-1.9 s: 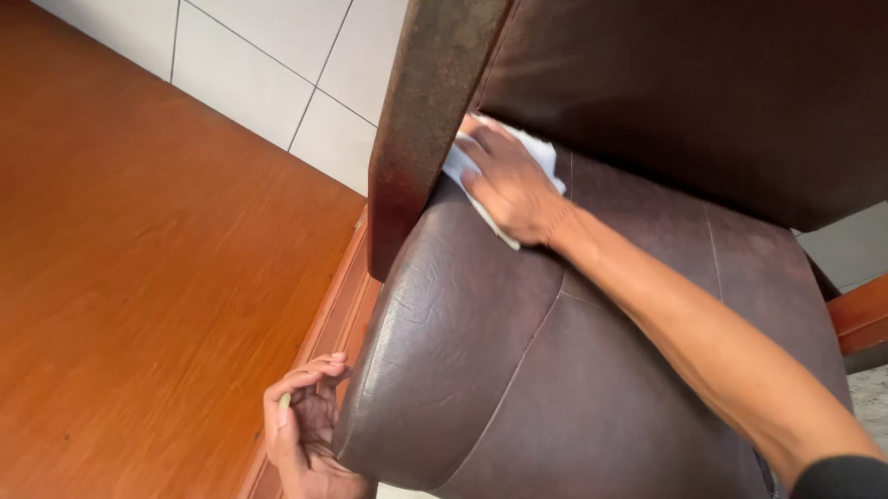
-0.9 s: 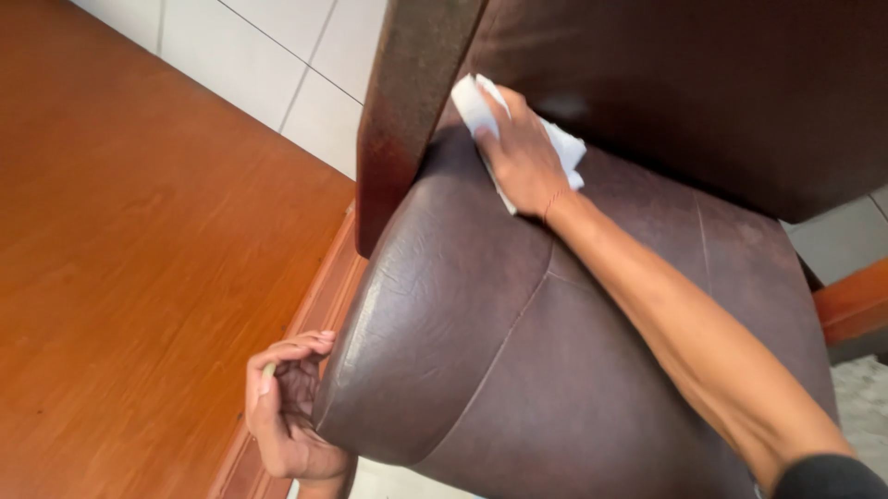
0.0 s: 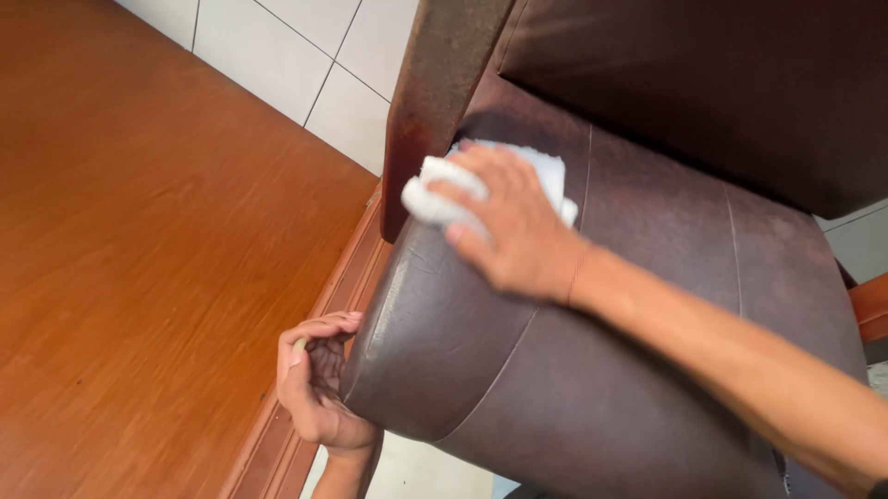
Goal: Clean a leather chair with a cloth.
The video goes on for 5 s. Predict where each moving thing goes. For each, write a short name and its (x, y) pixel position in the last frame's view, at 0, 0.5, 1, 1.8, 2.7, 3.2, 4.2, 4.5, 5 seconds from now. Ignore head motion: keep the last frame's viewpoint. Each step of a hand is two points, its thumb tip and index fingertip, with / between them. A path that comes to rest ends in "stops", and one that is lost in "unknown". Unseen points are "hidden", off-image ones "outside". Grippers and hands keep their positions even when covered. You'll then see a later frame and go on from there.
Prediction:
white cleaning cloth: (493, 190) (447, 322) (481, 290) (535, 143) (567, 197) (596, 218) (673, 177) (625, 236) (567, 255)
right hand: (456, 232)/(429, 187) (431, 349)/(391, 285) (463, 343)/(419, 295) (496, 163)/(492, 110) (537, 212)/(543, 150) (564, 243)/(542, 193) (624, 163)/(633, 123) (592, 270)/(566, 220) (522, 309)/(501, 252)

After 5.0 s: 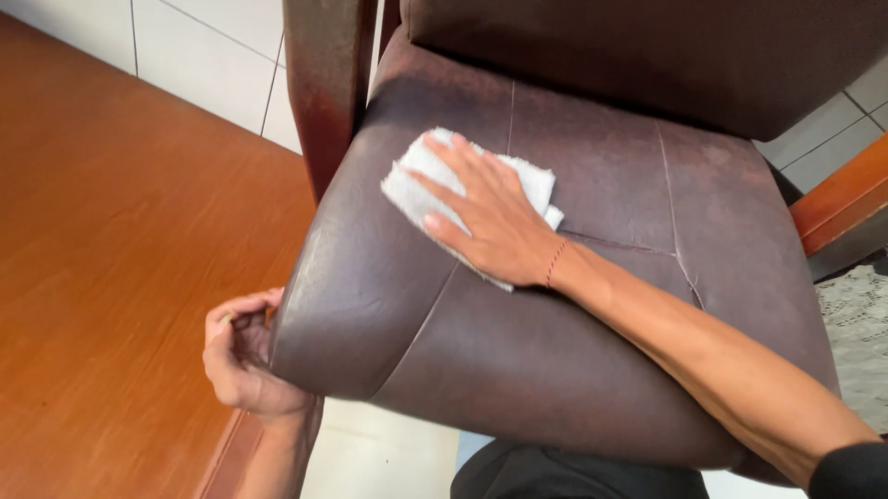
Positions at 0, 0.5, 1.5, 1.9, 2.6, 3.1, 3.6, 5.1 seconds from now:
white cleaning cloth: (469, 201) (511, 434) (514, 457) (616, 355) (622, 348) (641, 324) (650, 280) (648, 166)
left hand: (218, 328)/(254, 305) (207, 346)/(243, 323) (219, 352)/(253, 332) (208, 384)/(228, 346) (471, 345)/(480, 331) (465, 337)/(484, 329) stops
right hand: (431, 259)/(406, 207) (454, 451)/(400, 461) (461, 475)/(462, 405) (586, 383)/(569, 333) (613, 405)/(552, 362) (639, 383)/(582, 350) (635, 314)/(589, 272) (617, 200)/(592, 153)

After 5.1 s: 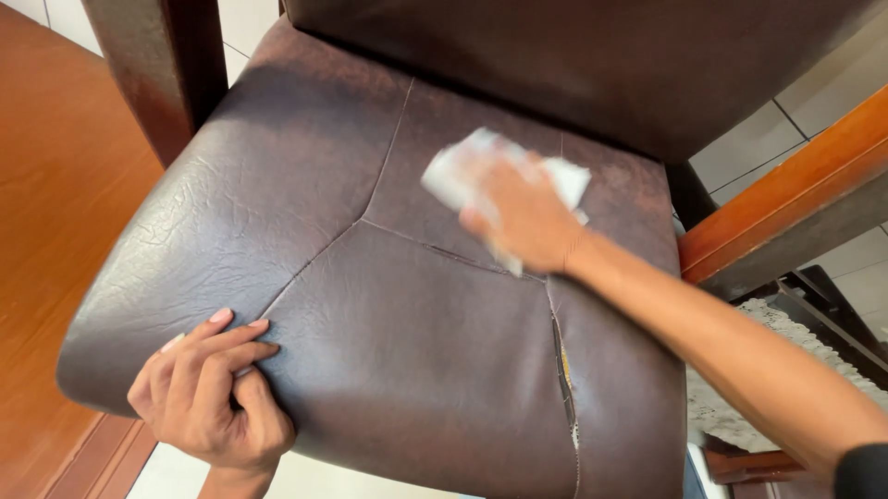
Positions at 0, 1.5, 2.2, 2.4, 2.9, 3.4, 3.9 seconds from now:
white cleaning cloth: (505, 187) (670, 213) (637, 170) (573, 295) (648, 272) (665, 290) (677, 394)
left hand: (236, 360)/(269, 351) (250, 374)/(275, 357) (257, 371)/(281, 353) (261, 382)/(280, 375) (266, 390)/(294, 375) (256, 398)/(291, 381) (261, 407)/(297, 392)
right hand: (468, 220)/(454, 167) (609, 197)/(674, 181) (574, 184)/(575, 138) (554, 274)/(549, 210) (597, 297)/(581, 243) (613, 297)/(609, 245) (618, 411)/(625, 355)

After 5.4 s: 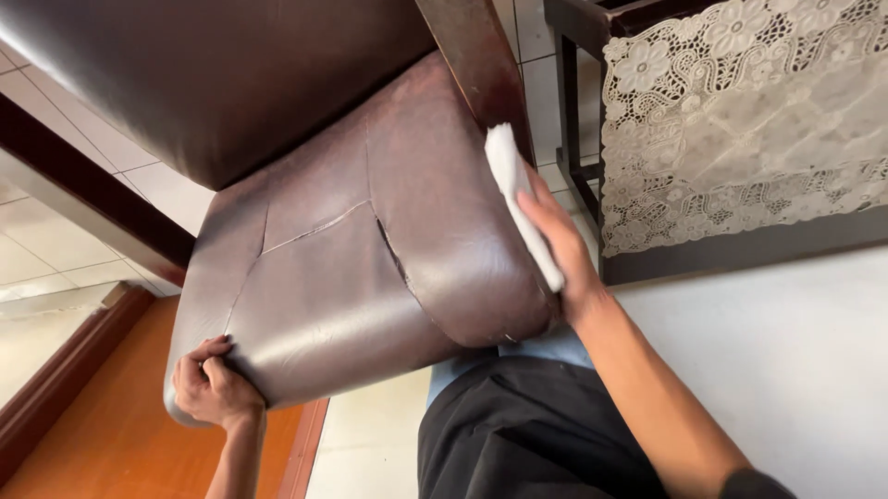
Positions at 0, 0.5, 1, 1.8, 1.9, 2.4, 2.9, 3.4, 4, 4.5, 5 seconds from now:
white cleaning cloth: (520, 204) (538, 295) (429, 378) (443, 348) (355, 363) (421, 243) (500, 274) (480, 237) (502, 454) (470, 350) outside
left hand: (210, 359)/(229, 350) (202, 373)/(218, 363) (188, 388)/(207, 377) (186, 388)/(202, 384) (185, 391)/(201, 385) (175, 392)/(186, 387) (176, 397)/(184, 392) (180, 406)/(187, 401) (175, 453)/(181, 444) (192, 413)/(190, 407) (406, 391)/(371, 380)
right hand: (523, 196)/(504, 156) (527, 291)/(502, 247) (376, 403)/(363, 362) (371, 357)/(380, 304) (285, 395)/(292, 340) (374, 257)/(386, 203) (449, 242)/(461, 244) (427, 221)/(453, 221) (453, 455)/(480, 405) (445, 373)/(432, 303) outside

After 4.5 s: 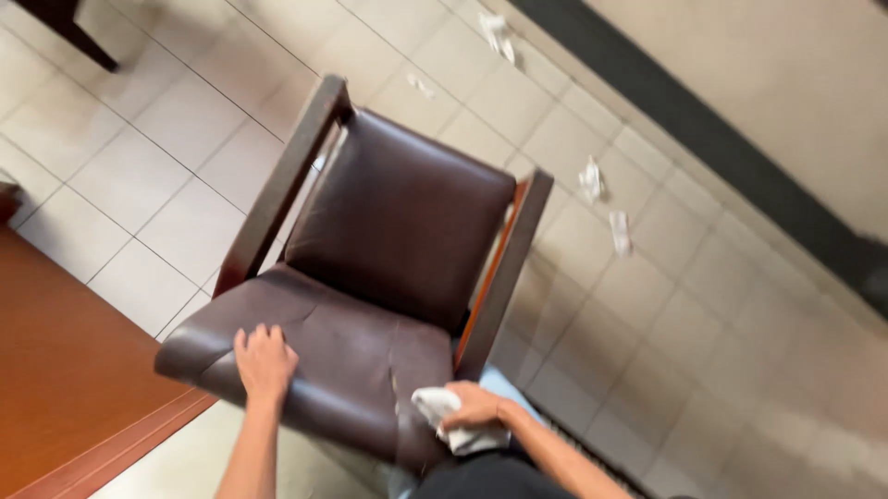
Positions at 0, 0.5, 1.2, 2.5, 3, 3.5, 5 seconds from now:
white cleaning cloth: (455, 420) (602, 317) (624, 376) hidden (649, 62) outside (278, 123)
left hand: (283, 343)/(279, 339) (425, 414)/(416, 399) (441, 420)/(422, 408) (532, 271)/(534, 276) (537, 117)/(540, 120) (518, 120)/(517, 124) (488, 226)/(528, 251)
right hand: (446, 418)/(448, 396) (606, 305)/(603, 295) (623, 375)/(627, 374) unknown

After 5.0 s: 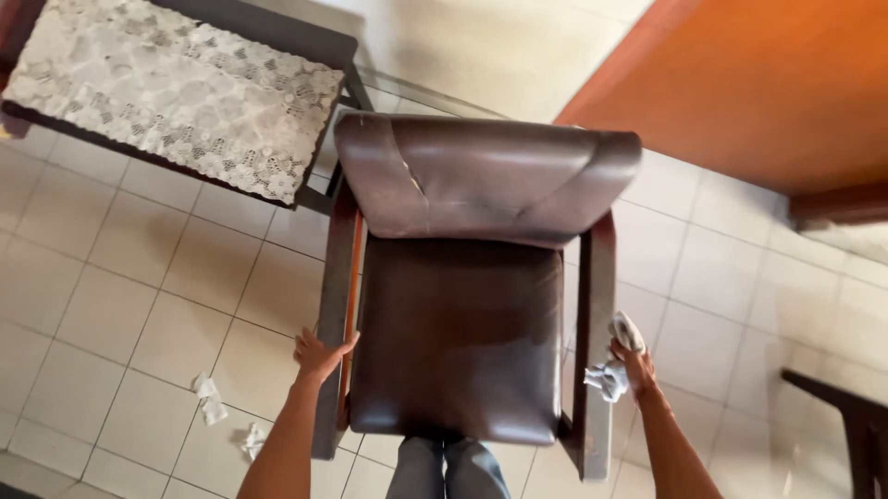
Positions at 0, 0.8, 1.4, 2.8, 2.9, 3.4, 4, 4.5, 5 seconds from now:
white cleaning cloth: (615, 360) (601, 338) (596, 339) (580, 269) (580, 265) (579, 251) (582, 246) stops
brown leather armchair: (465, 247) (465, 248) (464, 243) (469, 155) (468, 156) (466, 157) (467, 156) (466, 148) (469, 149)
left hand: (357, 337)/(302, 328) (354, 324)/(315, 309) (349, 322)/(337, 323) (327, 192)/(314, 196) (329, 193)/(312, 205) (334, 189)/(314, 204) (337, 181)/(317, 194) (341, 166)/(332, 176) (344, 156)/(334, 166)
right hand: (613, 343)/(615, 342) (595, 322)/(601, 321) (588, 323)/(595, 328) (579, 252)/(578, 259) (579, 249)/(579, 258) (579, 231)/(579, 236) (579, 227)/(579, 234) stops

